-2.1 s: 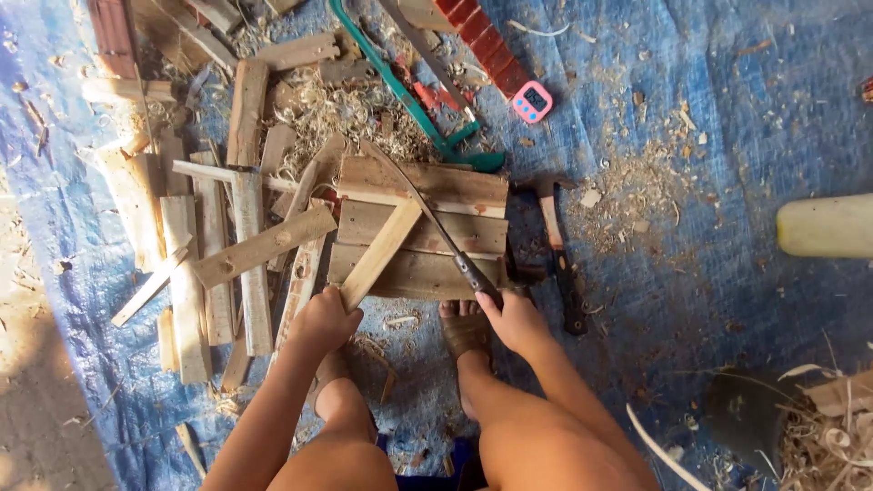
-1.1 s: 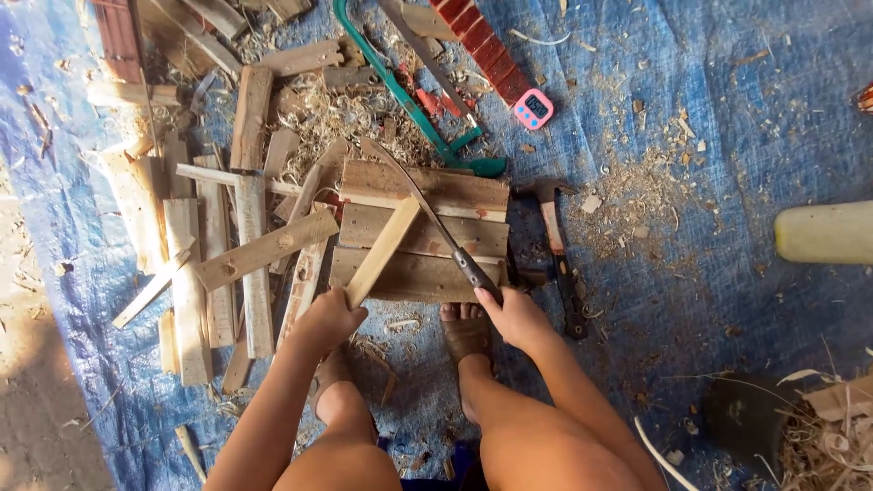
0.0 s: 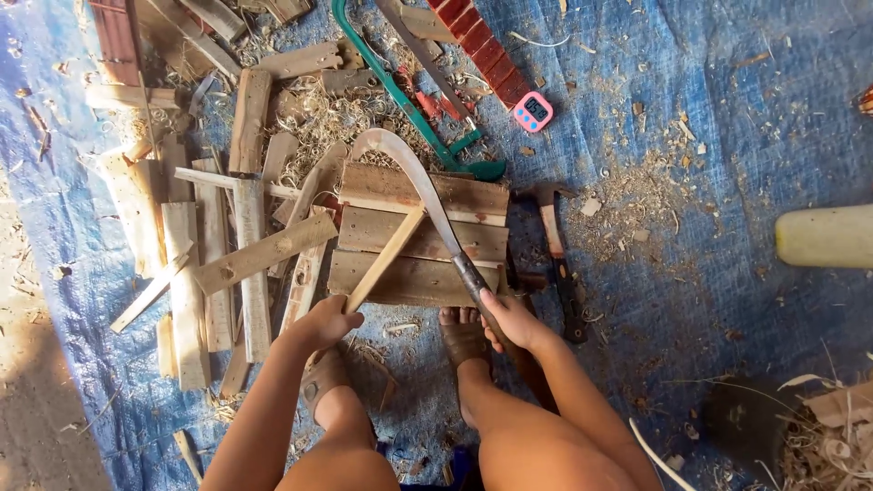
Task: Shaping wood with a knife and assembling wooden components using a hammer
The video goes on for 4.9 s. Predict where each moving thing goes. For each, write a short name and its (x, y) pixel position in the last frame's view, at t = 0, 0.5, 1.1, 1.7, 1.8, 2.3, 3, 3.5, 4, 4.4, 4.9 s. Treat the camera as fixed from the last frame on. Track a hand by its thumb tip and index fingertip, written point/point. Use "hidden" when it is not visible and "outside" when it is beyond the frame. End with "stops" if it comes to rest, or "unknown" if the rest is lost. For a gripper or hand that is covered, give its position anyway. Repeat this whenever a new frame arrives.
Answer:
curved sickle knife with dark handle: (456, 251) (451, 255) (432, 260) (429, 242) (431, 242) (440, 232) (451, 230) (449, 234) (448, 250) (419, 291) (445, 282)
long rough brown wooden slat: (368, 280) (360, 275) (362, 299) (317, 296) (305, 293) (282, 282) (295, 285) stops
pale tapered wooden slat: (186, 296) (186, 296) (186, 296) (186, 296) (186, 296) (186, 296) (179, 298) (173, 310) (211, 300) (330, 302) (344, 278)
left hand: (365, 322)/(348, 320) (353, 320)/(336, 317) (360, 332)/(340, 345) (341, 341)/(300, 338) (329, 332)/(298, 334) (303, 297)/(278, 305) (196, 369)/(154, 384) (194, 395)/(182, 406) (177, 425)/(150, 410) (302, 380)/(283, 354) (312, 358)/(290, 331)
right hand: (484, 288)/(485, 327) (474, 295)/(476, 327) (461, 290)/(462, 320) (459, 280)/(452, 310) (460, 281)/(456, 309) (462, 282)/(468, 300) (471, 280)/(469, 303) (470, 284)/(466, 303) (468, 307)/(471, 320) (464, 361)/(464, 341) (465, 334)/(469, 339)

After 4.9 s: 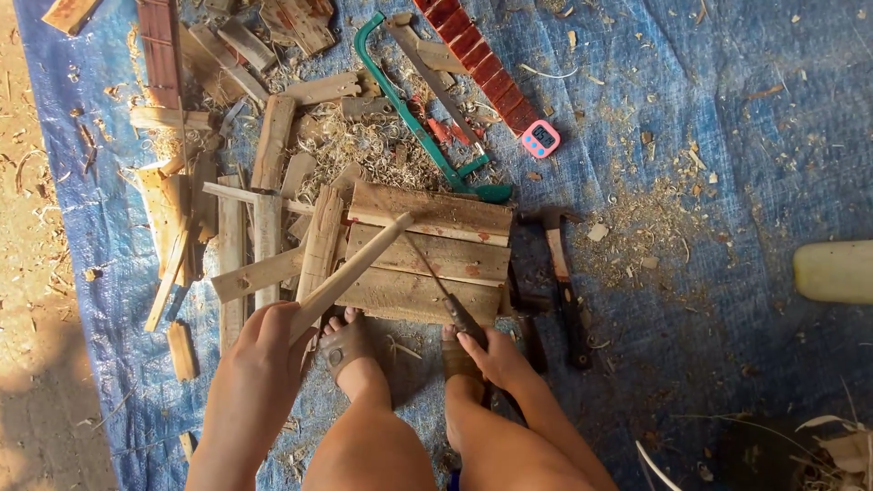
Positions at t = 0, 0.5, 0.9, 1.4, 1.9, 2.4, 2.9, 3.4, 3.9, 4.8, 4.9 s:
curved sickle knife with dark handle: (445, 291) (447, 281) (451, 279) (457, 267) (460, 271) (431, 281) (420, 284) (441, 272) (443, 279) (447, 280) (425, 294)
pale tapered wooden slat: (348, 276) (355, 273) (354, 258) (353, 249) (355, 249) (347, 248) (338, 252) (337, 257) (342, 255) (365, 267) (363, 268)
left hand: (310, 336)/(293, 311) (321, 336)/(314, 302) (315, 309)/(305, 287) (313, 297)/(302, 273) (317, 297)/(306, 275) (317, 290)/(287, 260) (306, 294)/(266, 288) (283, 289)/(261, 292) (300, 289)/(270, 289) (337, 322)/(306, 305) (336, 319)/(304, 302)
right hand: (461, 340)/(467, 348) (461, 332)/(469, 338) (466, 329)/(471, 336) (464, 313)/(474, 326) (471, 320)/(476, 332) (453, 334)/(456, 336) (445, 338)/(458, 341) (457, 325)/(462, 323) (460, 328)/(468, 332) (468, 332)/(477, 335) (456, 348)/(471, 346)

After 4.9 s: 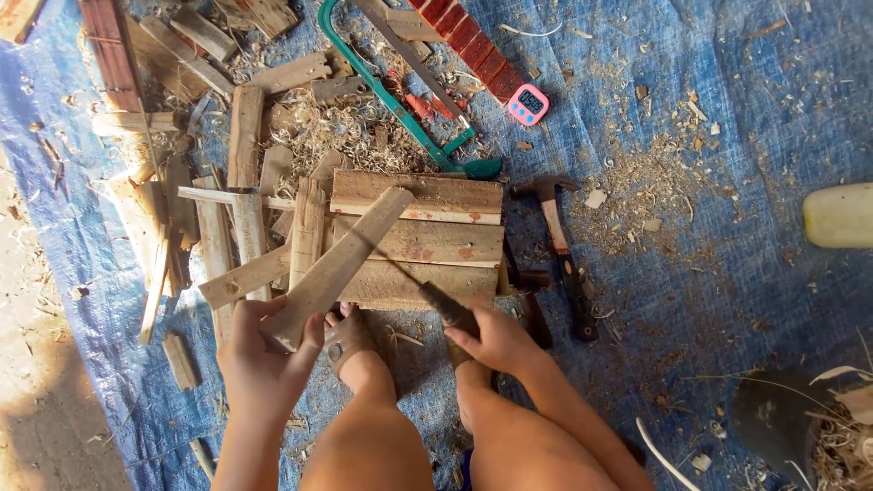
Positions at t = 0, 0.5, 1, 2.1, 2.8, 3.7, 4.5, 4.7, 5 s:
curved sickle knife with dark handle: (416, 282) (419, 289) (441, 267) (445, 292) (435, 279) (452, 289) (474, 273) (474, 267) (480, 267)
pale tapered wooden slat: (338, 267) (340, 262) (336, 261) (349, 272) (347, 265) (366, 271) (353, 276) (346, 275) (338, 271)
left hand: (315, 323)/(280, 308) (315, 320)/(280, 305) (309, 319)/(274, 305) (317, 334)/(282, 306) (293, 343)/(290, 307) (335, 348)/(346, 318) (310, 366)/(326, 340) (302, 371)/(307, 336) (315, 354)/(297, 326)
right hand: (452, 336)/(467, 332) (453, 336)/(464, 328) (466, 318)/(476, 321) (475, 335)/(481, 324) (460, 333)/(468, 332) (476, 340)/(482, 330) (489, 321)/(503, 325) (488, 319)/(496, 326) (490, 315)/(494, 331)

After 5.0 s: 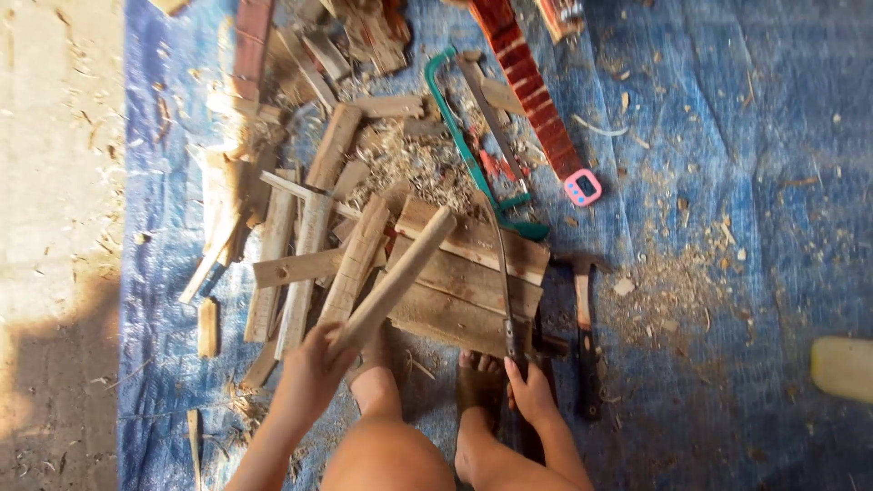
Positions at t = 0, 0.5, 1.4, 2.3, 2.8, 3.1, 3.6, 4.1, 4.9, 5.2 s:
curved sickle knife with dark handle: (507, 314) (501, 296) (564, 315) (610, 347) (605, 349) (602, 330) stops
pale tapered wooden slat: (390, 284) (379, 283) (324, 280) hidden hidden hidden (318, 293) (312, 291) (342, 278) (342, 278)
small carving knife with dark handle: (544, 354) (544, 354) (544, 354) (544, 354) (544, 354) (549, 350) (543, 338) (521, 324) hidden hidden
left hand: (353, 355)/(340, 325) (341, 330)/(361, 353) (321, 343)/(320, 362) unknown
right hand: (509, 362)/(508, 378) (495, 344)/(493, 358) (547, 363)/(545, 370) (589, 389)/(606, 401) (583, 392)/(604, 404) (563, 377)/(576, 369) (543, 364)/(551, 362) (529, 358)/(545, 363) (497, 291)/(530, 283) (518, 288)/(531, 281)

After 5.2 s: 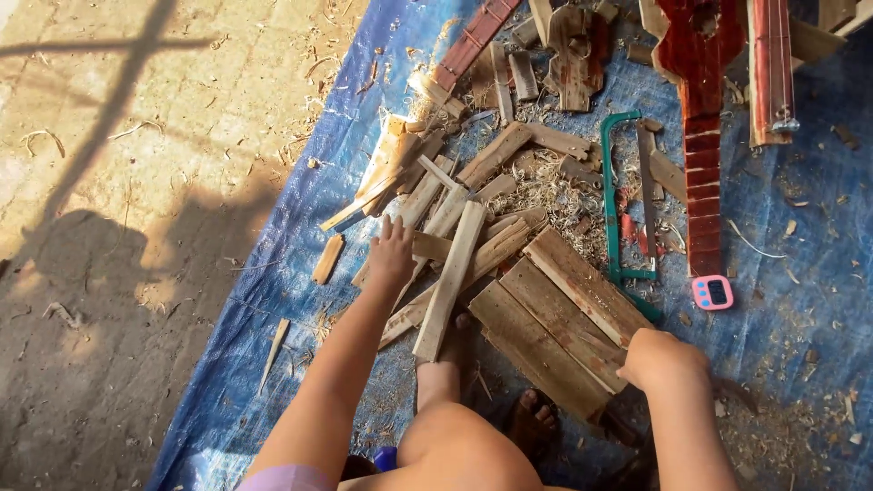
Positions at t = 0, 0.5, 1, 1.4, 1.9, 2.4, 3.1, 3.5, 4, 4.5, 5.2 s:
flat wooden slat with holes: (430, 247) (431, 258) (426, 247) (518, 262) (558, 327) (576, 330) stops
small carving knife with dark handle: hidden hidden hidden (632, 367) (691, 398) (633, 378) (614, 356) (603, 356) (589, 362) (600, 364) (595, 372)
left hand: (412, 262)/(408, 228) (409, 263)/(403, 254) (406, 286)/(384, 276) (496, 307)/(481, 258) (521, 350)/(525, 314) (540, 358)/(551, 313) (537, 364)/(548, 319) stops
right hand: (638, 370)/(648, 370) (623, 351)/(647, 350) (625, 353)/(652, 348) (637, 379)/(651, 372) (709, 438)/(720, 419) (651, 405)/(657, 382) (637, 374)/(648, 399) (625, 399)/(627, 412) (588, 407)/(590, 409) (600, 419)/(606, 435) (584, 387)/(589, 419)

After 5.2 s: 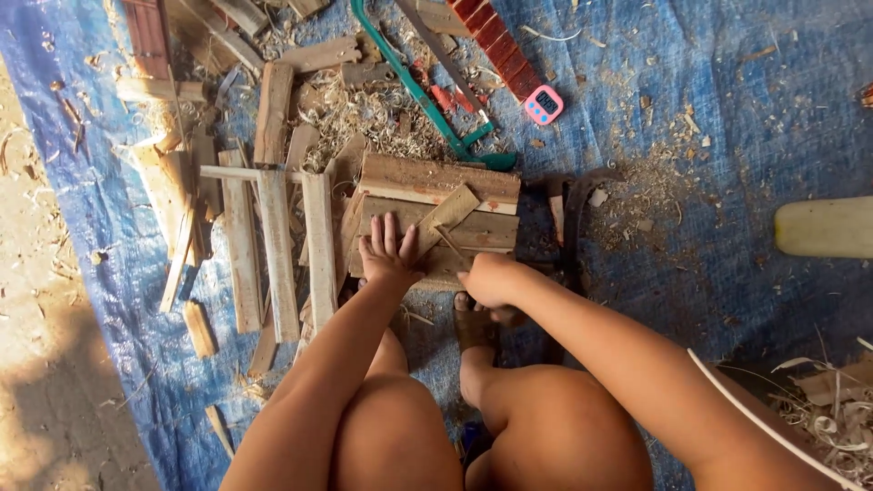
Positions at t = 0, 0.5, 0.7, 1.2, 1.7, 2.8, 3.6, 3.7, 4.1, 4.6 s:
flat wooden slat with holes: (436, 222) (436, 218) (435, 219) (437, 221) (438, 218) (423, 206) (423, 206) (423, 206) (415, 198) (438, 215)
small carving knife with dark handle: (460, 256) (460, 247) (457, 256) (455, 252) (462, 245) (449, 235) (451, 230) (451, 230) (442, 226) (477, 244)
left hand: (423, 273)/(410, 225) (423, 271)/(407, 224) (421, 271)/(406, 224) (423, 272)/(408, 225) (424, 270)/(408, 223) (409, 256)/(395, 221) (419, 261)/(401, 219) (418, 260)/(401, 218) (421, 262)/(399, 214) (411, 256)/(419, 219)
right hand: (457, 277)/(480, 294) (474, 281)/(494, 264) (456, 273)/(469, 299) (466, 286)/(483, 280) (500, 274)/(499, 248) (474, 255)/(480, 261) (490, 251)/(492, 234) (480, 249)/(485, 237) (468, 254)/(482, 243) (503, 260)/(512, 257)

